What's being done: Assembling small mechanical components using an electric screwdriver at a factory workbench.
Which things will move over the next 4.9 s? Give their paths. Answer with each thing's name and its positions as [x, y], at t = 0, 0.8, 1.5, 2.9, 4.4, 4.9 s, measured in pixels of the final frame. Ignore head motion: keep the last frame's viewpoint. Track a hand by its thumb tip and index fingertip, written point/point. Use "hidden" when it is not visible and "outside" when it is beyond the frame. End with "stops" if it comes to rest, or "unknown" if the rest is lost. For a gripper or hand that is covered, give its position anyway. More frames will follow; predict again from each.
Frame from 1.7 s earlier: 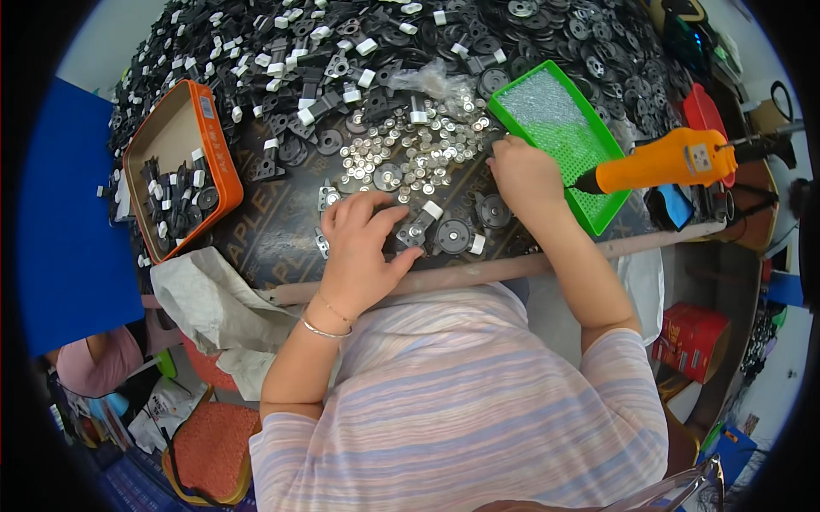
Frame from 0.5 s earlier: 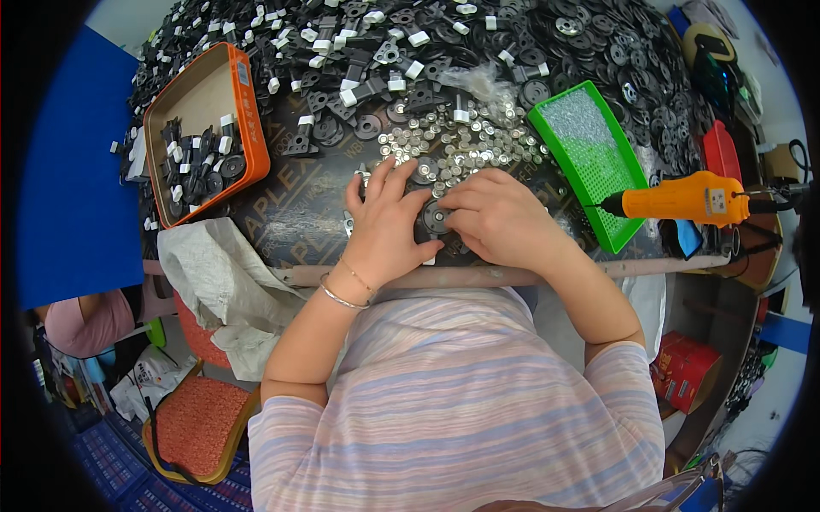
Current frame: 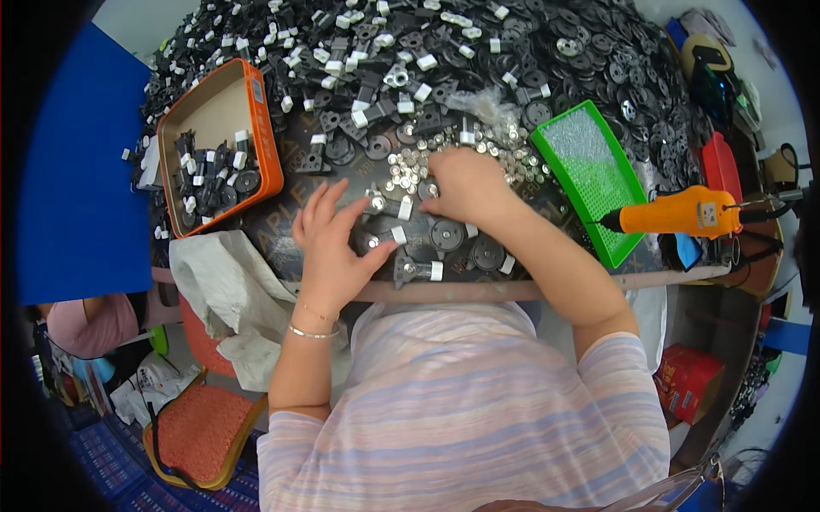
black plastic disc: [428, 191] [452, 159] [473, 129] [381, 205] stops
black plastic disc: [378, 147] [378, 147] [378, 147] [378, 147] [381, 145] [387, 165]
left hand: [388, 250]/[366, 206] [353, 261]/[334, 229] [369, 242]/[355, 216] [369, 223]/[365, 195] [374, 282]/[360, 237] [381, 277]/[367, 229]
right hand: [429, 204]/[441, 177] [434, 171]/[429, 160] [477, 144]/[482, 127] [413, 207]/[405, 203] [383, 159]/[390, 131] [398, 166]/[394, 156]

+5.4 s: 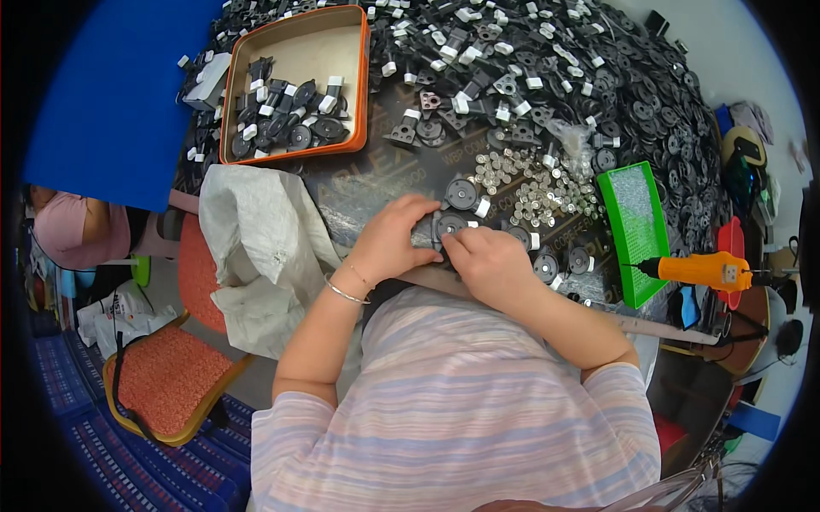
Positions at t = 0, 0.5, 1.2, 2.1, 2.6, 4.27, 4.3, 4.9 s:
orange electric screwdriver: [703, 271] [703, 271] [703, 271] [703, 271] [703, 271] [724, 272] [723, 270] [715, 263]
black plastic disc: hidden hidden hidden [483, 226] [474, 263] [474, 256] stops
left hand: [436, 257]/[437, 207] [437, 258]/[437, 209] [440, 259]/[433, 200] [446, 287]/[445, 249] [456, 283]/[470, 247] [559, 277]/[572, 246] [560, 277]/[574, 246] [569, 278]/[583, 250]
right hand: [458, 260]/[449, 241] [454, 260]/[445, 239] [449, 168]/[448, 155] [494, 237]/[490, 214] [476, 295]/[472, 283] [704, 245]/[720, 240] [701, 244]/[718, 240] [695, 236]/[705, 235]

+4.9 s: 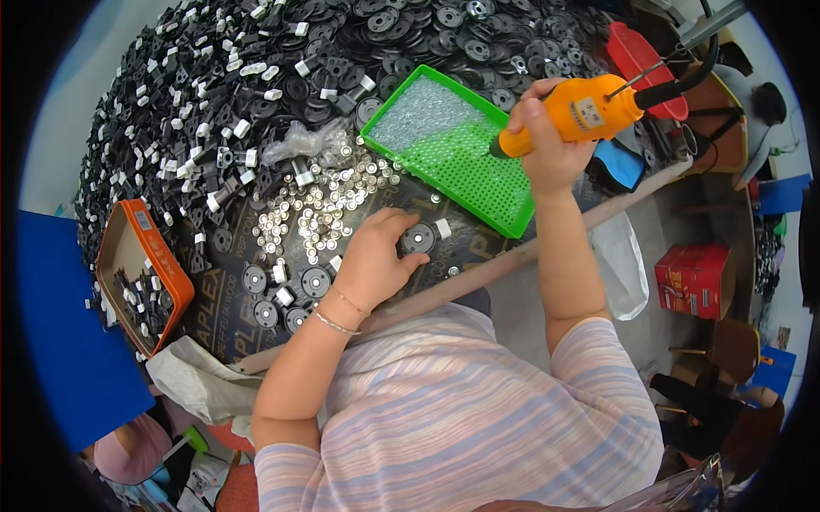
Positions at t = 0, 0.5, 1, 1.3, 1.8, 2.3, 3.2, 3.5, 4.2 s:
orange electric screwdriver: [577, 115] [609, 147] [531, 205] [517, 200] [582, 137] [539, 108] [512, 189] [483, 189] [571, 152]
right hand: [527, 100]/[542, 85] [566, 130]/[579, 105] [446, 222]/[465, 183] [433, 229]/[445, 193] [538, 166]/[534, 113] [480, 107]/[498, 87] [435, 220]/[448, 179] [402, 228]/[414, 191] [520, 148]/[524, 118]

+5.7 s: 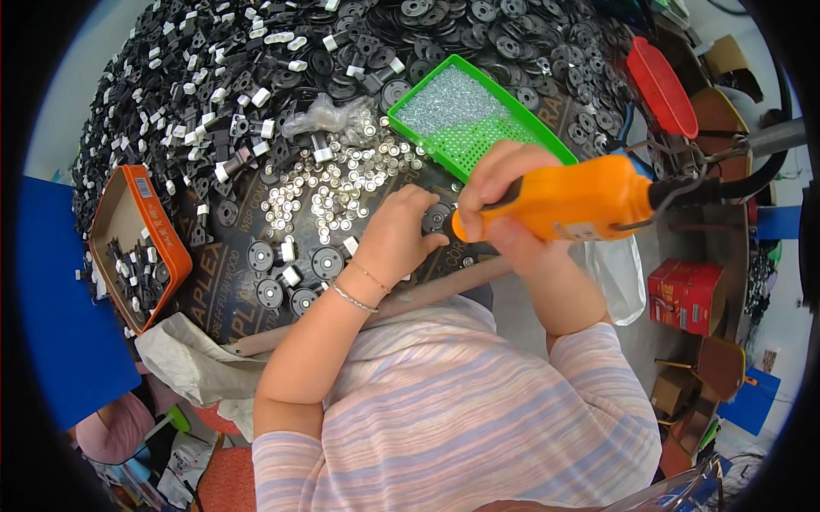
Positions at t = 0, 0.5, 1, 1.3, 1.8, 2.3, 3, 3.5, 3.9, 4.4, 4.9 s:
orange electric screwdriver: [564, 202] [537, 201] [596, 187] [596, 198] [589, 218] [566, 229] [551, 234] [537, 238] [525, 234] [496, 227] [612, 155]
black disc assembly with white tip: hidden hidden hidden hidden hidden hidden [378, 265] [395, 252] [405, 245] [409, 247] [402, 248]
right hand: [480, 232]/[493, 192] [453, 235]/[460, 201] [563, 210]/[542, 165] [567, 220]/[548, 172] [567, 237]/[543, 186] [520, 252]/[513, 200] [490, 258]/[489, 209] [461, 272]/[464, 222] [443, 262]/[448, 219] [415, 274]/[420, 234] [559, 157]/[572, 136]

